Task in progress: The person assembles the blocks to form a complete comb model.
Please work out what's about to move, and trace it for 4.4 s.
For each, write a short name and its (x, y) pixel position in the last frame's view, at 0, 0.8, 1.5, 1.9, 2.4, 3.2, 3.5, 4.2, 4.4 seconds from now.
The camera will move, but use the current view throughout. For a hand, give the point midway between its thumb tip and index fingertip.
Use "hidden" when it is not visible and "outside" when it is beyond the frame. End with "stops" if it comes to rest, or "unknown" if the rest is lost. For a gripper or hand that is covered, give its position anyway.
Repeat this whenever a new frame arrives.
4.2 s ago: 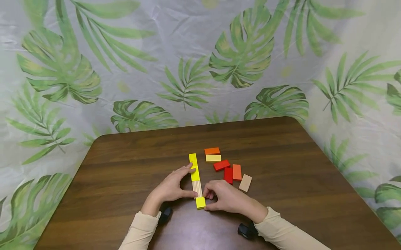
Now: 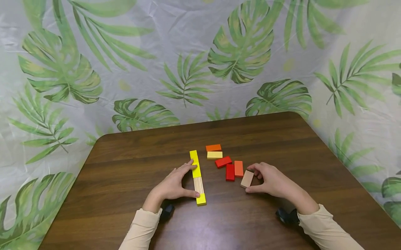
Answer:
tan wooden block: (247, 179) (247, 179) (248, 176) (246, 177) (246, 178) (238, 186) (229, 194) (215, 206) (212, 209)
right hand: (248, 180) (249, 180) (252, 179) (251, 180) (250, 180) (242, 189) (235, 196) (220, 208) (216, 210)

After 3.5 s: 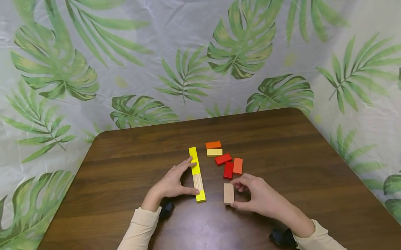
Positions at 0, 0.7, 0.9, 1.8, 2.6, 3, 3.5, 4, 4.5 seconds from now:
tan wooden block: (229, 194) (215, 206) (211, 208) (205, 211) (203, 211) stops
right hand: (234, 194) (220, 206) (216, 208) (210, 210) stops

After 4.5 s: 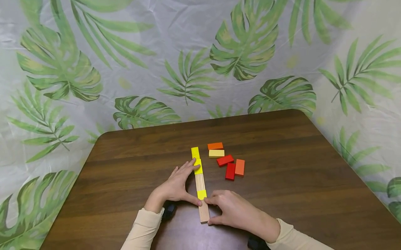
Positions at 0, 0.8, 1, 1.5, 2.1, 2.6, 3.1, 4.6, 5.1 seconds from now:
pale yellow block: (217, 153) (217, 153) (217, 153) (217, 153) (217, 153) (216, 153) (216, 154) (222, 149) (225, 147)
right hand: (209, 211) (213, 203) (216, 192) (225, 158) (221, 149) (220, 150) (220, 150) (227, 147) (230, 145)

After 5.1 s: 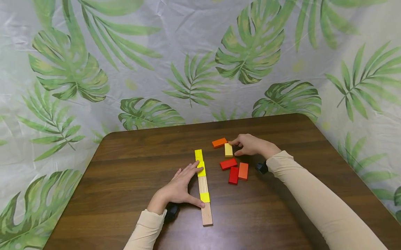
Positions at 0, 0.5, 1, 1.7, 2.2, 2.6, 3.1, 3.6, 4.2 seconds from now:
pale yellow block: (229, 150) (231, 149) (231, 148) (232, 149) (234, 148) (234, 149) (230, 154) (225, 159) (224, 162)
right hand: (234, 148) (235, 147) (236, 148) (236, 149) (238, 148) (239, 149) (236, 154) (231, 160) (230, 164)

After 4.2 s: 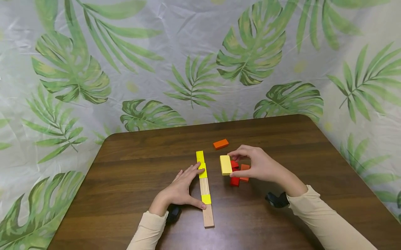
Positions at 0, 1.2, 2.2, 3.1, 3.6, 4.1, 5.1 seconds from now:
pale yellow block: (226, 165) (223, 186) (219, 212) (216, 226) (216, 234) (216, 236) (214, 239)
right hand: (232, 166) (228, 186) (224, 211) (221, 225) (221, 231) (222, 235) (221, 239)

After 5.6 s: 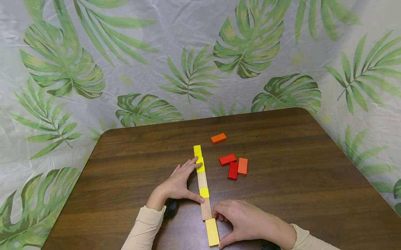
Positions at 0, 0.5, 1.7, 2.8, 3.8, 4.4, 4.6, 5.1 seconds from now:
right hand: (218, 233) (218, 233) (216, 234) (220, 189) (230, 136) (227, 134) stops

